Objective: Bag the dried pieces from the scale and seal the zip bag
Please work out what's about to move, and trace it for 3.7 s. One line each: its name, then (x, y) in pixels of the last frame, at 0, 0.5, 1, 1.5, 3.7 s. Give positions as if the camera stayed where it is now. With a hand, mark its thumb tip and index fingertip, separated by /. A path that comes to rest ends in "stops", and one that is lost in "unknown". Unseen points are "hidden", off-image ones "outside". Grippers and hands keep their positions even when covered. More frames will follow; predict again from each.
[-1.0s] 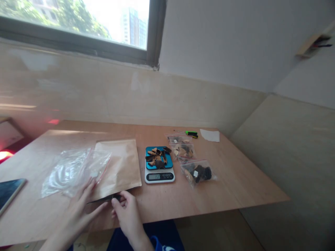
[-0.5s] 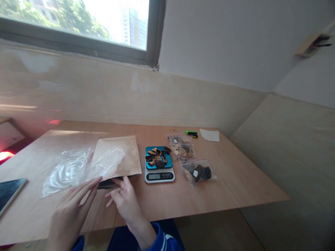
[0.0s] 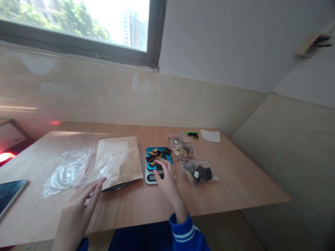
clear zip bag: (107, 169) (121, 168) (122, 170) (134, 167) (130, 177)
left hand: (103, 188)/(105, 181) (115, 183)/(110, 174) (116, 182)/(113, 174) (132, 178)/(128, 181) (123, 179)/(120, 183)
right hand: (154, 171)/(153, 161) (160, 165)/(162, 154) (158, 166)/(159, 156) (163, 164)/(161, 160) (158, 153)/(154, 146)

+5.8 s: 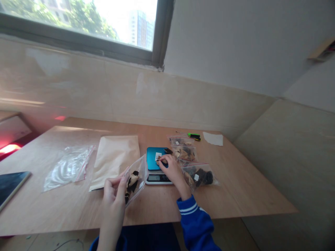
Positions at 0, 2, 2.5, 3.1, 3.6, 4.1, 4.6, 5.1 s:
clear zip bag: (133, 181) hidden (130, 185) (132, 187) (136, 198) (157, 197) (163, 194) (153, 193)
bunch of dried brown pieces: (131, 185) hidden (126, 190) (129, 191) (136, 204) (154, 205) (159, 200) (148, 195)
right hand: (160, 161)/(159, 162) (154, 174)/(153, 173) (163, 153)/(162, 146) (147, 163)/(144, 153) (149, 187)/(148, 174) (188, 169)/(181, 182) (197, 177)/(186, 187) (172, 182)/(173, 170)

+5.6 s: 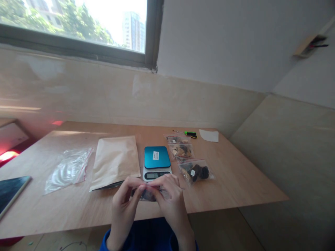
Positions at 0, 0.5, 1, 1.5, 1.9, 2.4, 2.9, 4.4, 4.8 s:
clear zip bag: (152, 190) (154, 192) (152, 191) (151, 191) (149, 191) (146, 192) (145, 192) (137, 193) (140, 192)
bunch of dried brown pieces: (149, 195) (153, 197) (149, 195) (149, 195) (147, 194) (144, 196) (144, 195) (137, 196) (140, 194)
left hand: (142, 185)/(144, 188) (148, 185)/(149, 186) (146, 185)/(149, 186) (146, 184)/(149, 186) (140, 183)/(140, 183) (142, 186)/(141, 186) (141, 188)/(141, 186) (129, 185)/(126, 186) (132, 184)/(131, 183)
right hand: (148, 186)/(149, 188) (153, 185)/(154, 188) (156, 182)/(152, 190) (156, 181)/(151, 189) (150, 182)/(148, 186) (146, 189)/(146, 183) (151, 182)/(149, 187) (150, 186)/(148, 187) (158, 182)/(153, 190)

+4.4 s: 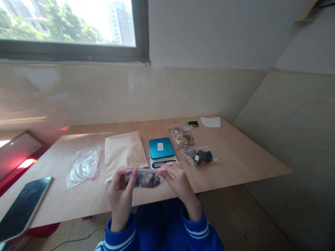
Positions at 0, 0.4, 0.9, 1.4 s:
left hand: (138, 172)/(136, 173) (141, 171)/(140, 170) (145, 172)/(144, 172) (130, 170)/(132, 170)
right hand: (157, 171)/(156, 173) (164, 168)/(160, 175) (163, 167)/(160, 174) (172, 169)/(164, 170)

